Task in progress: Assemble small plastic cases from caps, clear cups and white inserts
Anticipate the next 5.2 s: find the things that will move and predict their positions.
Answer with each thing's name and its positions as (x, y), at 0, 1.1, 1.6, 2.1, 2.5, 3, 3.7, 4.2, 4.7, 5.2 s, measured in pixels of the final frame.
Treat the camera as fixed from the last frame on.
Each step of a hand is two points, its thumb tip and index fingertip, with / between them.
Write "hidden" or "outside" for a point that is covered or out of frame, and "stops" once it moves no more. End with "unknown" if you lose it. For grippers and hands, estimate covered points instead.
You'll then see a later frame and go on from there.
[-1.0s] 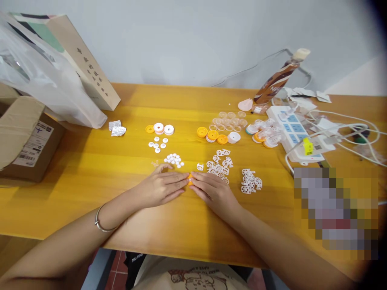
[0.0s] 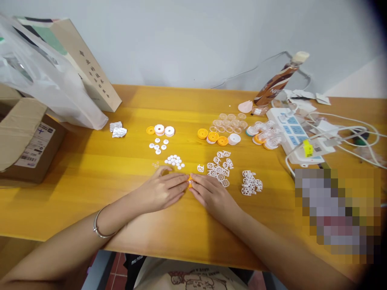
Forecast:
left hand: (182, 191)/(190, 185) (184, 182)/(189, 180) (185, 182)/(190, 182) (174, 168)/(179, 163) (177, 165)/(182, 162) (184, 185)/(189, 185) (186, 185)/(189, 186) (184, 190)/(190, 187) (183, 198)/(186, 194) (183, 190)/(187, 187)

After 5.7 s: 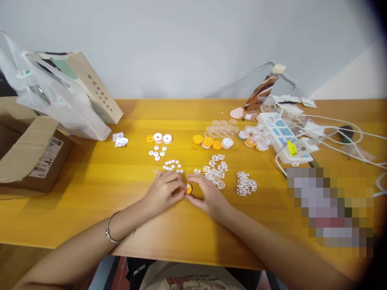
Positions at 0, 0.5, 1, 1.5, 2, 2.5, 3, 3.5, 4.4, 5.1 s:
orange round cap: (189, 188) (189, 187) (195, 183) (194, 187) (194, 183) (198, 183) (198, 187) (198, 189) hidden hidden
small white peg: (186, 189) (186, 189) (193, 186) (193, 191) (192, 186) hidden hidden hidden hidden hidden
white round cap: (227, 142) (227, 142) (227, 142) (230, 139) (181, 166) (192, 181) (192, 185) (191, 190) (188, 194) (188, 197)
left hand: (185, 189)/(186, 189) (184, 188)/(187, 186) (198, 154)/(203, 149) (237, 140)/(238, 135) (181, 171)/(186, 161) (192, 189)/(200, 176) (191, 191)/(199, 180) (189, 195)/(201, 188) (189, 202)/(197, 194) (181, 181)/(186, 171)
right hand: (189, 194)/(186, 183) (187, 195)/(188, 183) (195, 190)/(197, 178) (195, 195)/(195, 182) (195, 190)/(195, 178) (196, 190)/(195, 177) (194, 196)/(197, 181) (195, 199)/(194, 186) (193, 201)/(200, 189) (233, 161)/(235, 161)

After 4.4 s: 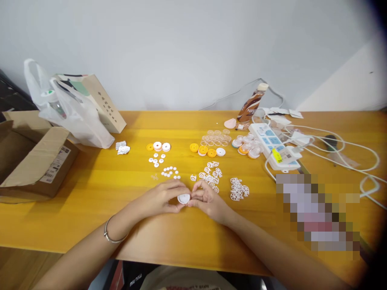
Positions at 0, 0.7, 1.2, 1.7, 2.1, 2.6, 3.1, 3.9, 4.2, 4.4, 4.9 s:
small white perforated insert: (193, 178) (193, 178) (193, 178) (193, 177) (191, 177) (184, 173) (181, 176) (188, 186) (188, 187) stops
white perforated insert with stem: hidden hidden hidden hidden (228, 174) (208, 170) (197, 174) (192, 187) (192, 187) (191, 186) (193, 189)
left hand: (184, 205)/(191, 198) (177, 186)/(182, 176) (181, 182)/(189, 173) (189, 182)/(195, 179) (187, 180)/(192, 179) (181, 179)/(183, 180) (179, 181)/(183, 170) (187, 191)/(190, 183) (187, 190)/(190, 183) (188, 191)/(190, 184) (190, 189)/(189, 189)
right hand: (188, 203)/(195, 193) (225, 168)/(228, 168) (220, 172)/(221, 172) (228, 180)/(232, 180) (228, 172)/(230, 171) (208, 175)/(210, 169) (198, 176)/(196, 172) (193, 191)/(194, 185) (192, 191)/(194, 185) (192, 190)/(193, 186) (195, 195)/(191, 188)

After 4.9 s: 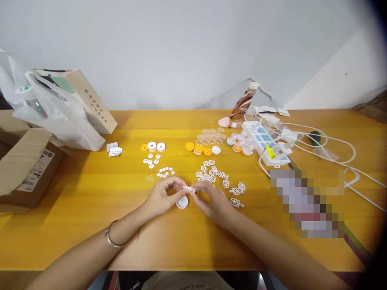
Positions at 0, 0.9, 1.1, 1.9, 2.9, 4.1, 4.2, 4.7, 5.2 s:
small white perforated insert: (188, 188) (220, 159) (217, 161) (195, 179) (190, 188) (191, 188) (191, 188) (191, 185) (179, 194)
white perforated insert with stem: (191, 189) (220, 159) (218, 161) (196, 179) (191, 188) (193, 189) (192, 189) (192, 185) (179, 194)
white perforated insert: hidden hidden (206, 163) (181, 177) (187, 187) (189, 187) (189, 187) (189, 185) (178, 194)
left hand: (187, 189)/(186, 189) (197, 173)/(201, 169) (212, 162)/(210, 160) (180, 181)/(176, 181) (188, 191)/(193, 186) (191, 189)/(191, 184) (190, 188)/(190, 185) (192, 186)/(190, 184) (182, 197)/(180, 194)
right hand: (193, 195)/(189, 189) (223, 163)/(226, 156) (221, 164)/(225, 158) (198, 183)/(200, 178) (193, 193)/(196, 184) (194, 193)/(198, 183) (194, 193)/(198, 184) (193, 189)/(197, 184) (183, 215)/(187, 190)

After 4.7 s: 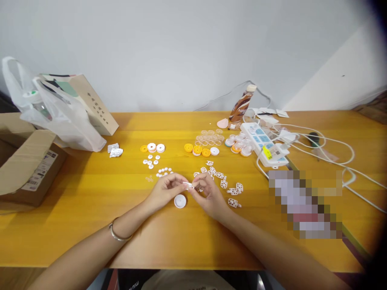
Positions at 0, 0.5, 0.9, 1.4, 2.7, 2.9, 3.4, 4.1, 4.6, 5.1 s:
white round cap: (180, 201) (180, 201) (180, 201) (181, 202) (194, 181) (193, 186) (193, 189) (192, 192) stops
small white perforated insert: (189, 185) (176, 193) (178, 197) (180, 199) hidden hidden hidden hidden hidden hidden
white perforated insert with stem: (190, 185) (176, 193) (178, 197) (181, 199) (193, 179) (191, 182) (192, 185) (190, 187) stops
white perforated insert: (187, 185) (176, 193) (178, 197) (179, 199) hidden hidden hidden hidden hidden hidden
clear plastic cup: hidden hidden hidden hidden (184, 171) (187, 179) (189, 183) (188, 186) stops
left hand: (189, 185)/(188, 184) (179, 197)/(178, 194) (182, 200)/(181, 200) (181, 200)/(181, 205) (183, 173)/(184, 162) (186, 182)/(187, 172) (187, 186)/(190, 176) (184, 189)/(193, 175) (184, 190)/(193, 174) (182, 192)/(190, 174)
right hand: (190, 189)/(194, 184) (181, 214)/(185, 189) (181, 208)/(182, 191) (180, 209)/(181, 198) (192, 190)/(189, 177) (190, 194)/(187, 181) (190, 195)/(187, 187) (190, 199)/(187, 198) (192, 195)/(190, 200) (191, 197)/(190, 202)

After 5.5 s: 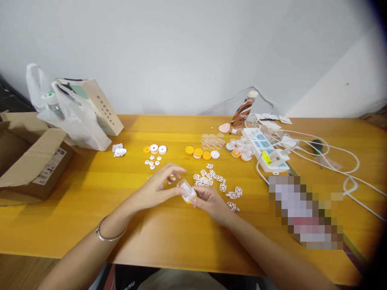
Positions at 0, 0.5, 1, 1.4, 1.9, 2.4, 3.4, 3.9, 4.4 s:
orange round cap: (192, 200) (191, 200) (191, 201) (193, 203) (193, 194) (194, 195) (198, 191) (198, 163) (198, 159)
white round cap: (190, 197) (190, 196) (190, 197) (192, 199) (192, 191) (192, 191) (196, 188) (196, 159) (195, 155)
white perforated insert with stem: (187, 191) (187, 191) (187, 193) (189, 193) (188, 186) (188, 186) (191, 183) (190, 151) (188, 147)
clear plastic cup: (186, 189) (186, 189) (185, 191) (188, 192) (187, 185) (187, 185) (191, 182) (190, 150) (188, 146)
left hand: (180, 190)/(188, 177) (179, 189)/(188, 177) (181, 192)/(189, 181) (185, 192)/(191, 187) (189, 194)/(191, 186) (190, 194)/(192, 185) unknown
right hand: (189, 199)/(186, 201) (189, 197)/(186, 200) (189, 199)/(186, 201) (194, 199)/(192, 205) (195, 192)/(188, 190) (198, 184)/(191, 188) (204, 184)/(190, 189) (204, 154)/(181, 147) (202, 145)/(186, 145)

